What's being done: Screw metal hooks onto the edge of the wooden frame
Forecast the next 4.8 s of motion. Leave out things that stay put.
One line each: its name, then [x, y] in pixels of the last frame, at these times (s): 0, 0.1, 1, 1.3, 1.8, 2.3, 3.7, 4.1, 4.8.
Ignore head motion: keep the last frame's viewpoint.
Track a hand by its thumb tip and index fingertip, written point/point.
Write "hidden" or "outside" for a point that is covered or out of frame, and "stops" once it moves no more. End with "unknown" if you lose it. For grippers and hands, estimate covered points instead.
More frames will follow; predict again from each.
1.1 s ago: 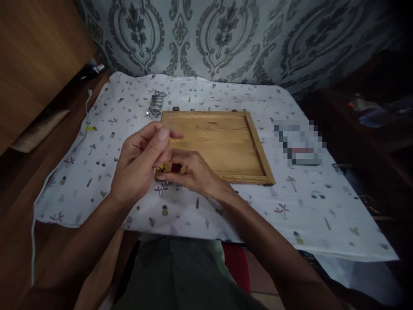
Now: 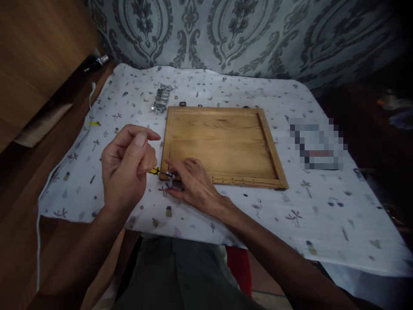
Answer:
yellow and black screwdriver: [150, 171] [151, 170] [161, 164] [169, 167] [174, 164] [176, 164] [188, 165] [188, 172] [185, 173]
left hand: [151, 128]/[157, 146] [151, 129]/[160, 145] [177, 118]/[175, 134] [171, 112]/[178, 134] [177, 107]/[175, 131] [175, 115]/[181, 137] [195, 111]/[193, 136] [194, 117]/[192, 139] [192, 125]/[194, 144]

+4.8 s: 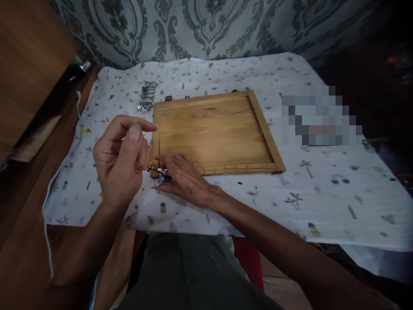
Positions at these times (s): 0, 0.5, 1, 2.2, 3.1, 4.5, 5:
yellow and black screwdriver: [145, 168] [149, 167] [140, 166] [147, 167] [148, 162] [122, 163] [122, 166]
left hand: [141, 119]/[154, 138] [146, 123]/[160, 140] [126, 117]/[145, 138] [146, 130]/[157, 139] [159, 128]/[157, 120] [129, 130]/[134, 127] [127, 134]/[132, 132]

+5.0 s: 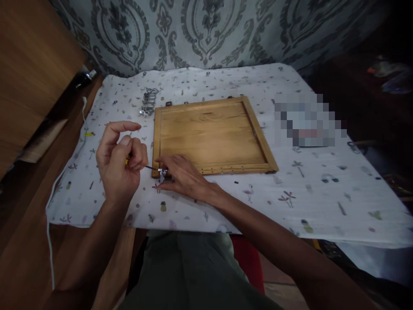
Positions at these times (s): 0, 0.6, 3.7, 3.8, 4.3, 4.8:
yellow and black screwdriver: [130, 161] [110, 171] [167, 222] [173, 226] [219, 215] [212, 190]
left hand: [135, 133]/[139, 132] [113, 141]/[116, 138] unknown
right hand: [155, 188]/[155, 162] [172, 155]/[170, 157] [161, 259]/[155, 203] [168, 249]/[161, 211] [221, 217]/[217, 204] [213, 191]/[211, 181]

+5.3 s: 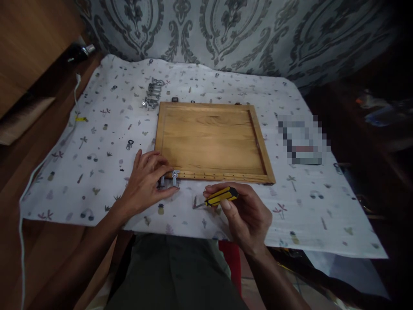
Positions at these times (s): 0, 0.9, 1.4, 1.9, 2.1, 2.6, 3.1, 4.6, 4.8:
yellow and black screwdriver: [217, 198] [197, 158] [192, 158] [193, 160] [193, 160] [191, 160] [210, 153] [254, 178] [256, 176]
left hand: [177, 186]/[173, 172] [176, 187]/[175, 172] [177, 187]/[174, 171] [177, 187]/[175, 172] [177, 186]/[175, 172] [177, 187]/[175, 171] [177, 187]/[174, 171] [168, 196]/[168, 166] [167, 193]/[168, 167]
right hand: [218, 199]/[218, 188] [197, 158]/[199, 149] [192, 158]/[194, 149] [193, 162]/[194, 152] [193, 161]/[193, 151] [186, 162]/[190, 153] [209, 152]/[214, 148] [264, 161]/[249, 161] [268, 160]/[254, 159]

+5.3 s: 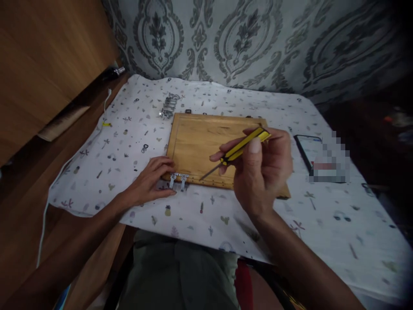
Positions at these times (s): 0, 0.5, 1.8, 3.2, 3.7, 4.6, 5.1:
yellow and black screwdriver: [237, 152] [187, 153] [175, 156] [173, 158] [171, 156] [178, 157] [180, 155]
left hand: [176, 192]/[176, 174] [177, 193]/[177, 172] [177, 193]/[179, 165] [177, 192]/[178, 167] [177, 191]/[179, 168] [177, 192]/[176, 171] [178, 192]/[174, 174]
right hand: [251, 137]/[247, 138] [188, 150]/[192, 141] [168, 160]/[170, 150] [155, 161]/[173, 165] [159, 163]/[167, 166] [162, 162]/[176, 166] [165, 158]/[177, 164]

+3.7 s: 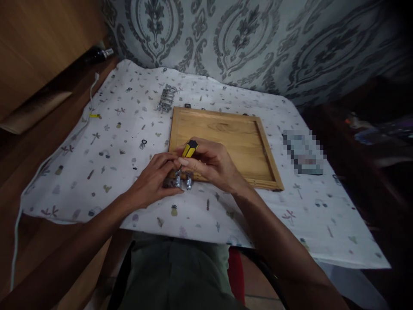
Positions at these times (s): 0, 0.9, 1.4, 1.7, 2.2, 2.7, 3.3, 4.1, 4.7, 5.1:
yellow and black screwdriver: [187, 153] [196, 155] [195, 152] [194, 153] [202, 150] [196, 153] [192, 160] [231, 144] [237, 150] [236, 149]
left hand: [185, 191]/[185, 166] [185, 192]/[182, 169] [185, 191]/[179, 172] [185, 192]/[181, 171] [184, 190]/[184, 167] [184, 189]/[183, 169] [183, 188]/[183, 169] [168, 167]/[166, 154] [151, 107]/[154, 103] [153, 105]/[157, 108]
right hand: [176, 162]/[180, 164] [180, 160]/[191, 164] [180, 156]/[190, 162] [180, 157]/[190, 162] [184, 155]/[194, 160] [182, 158]/[190, 163] [178, 164]/[189, 166] [230, 135]/[219, 147] [244, 132]/[228, 145] [241, 131]/[228, 145]

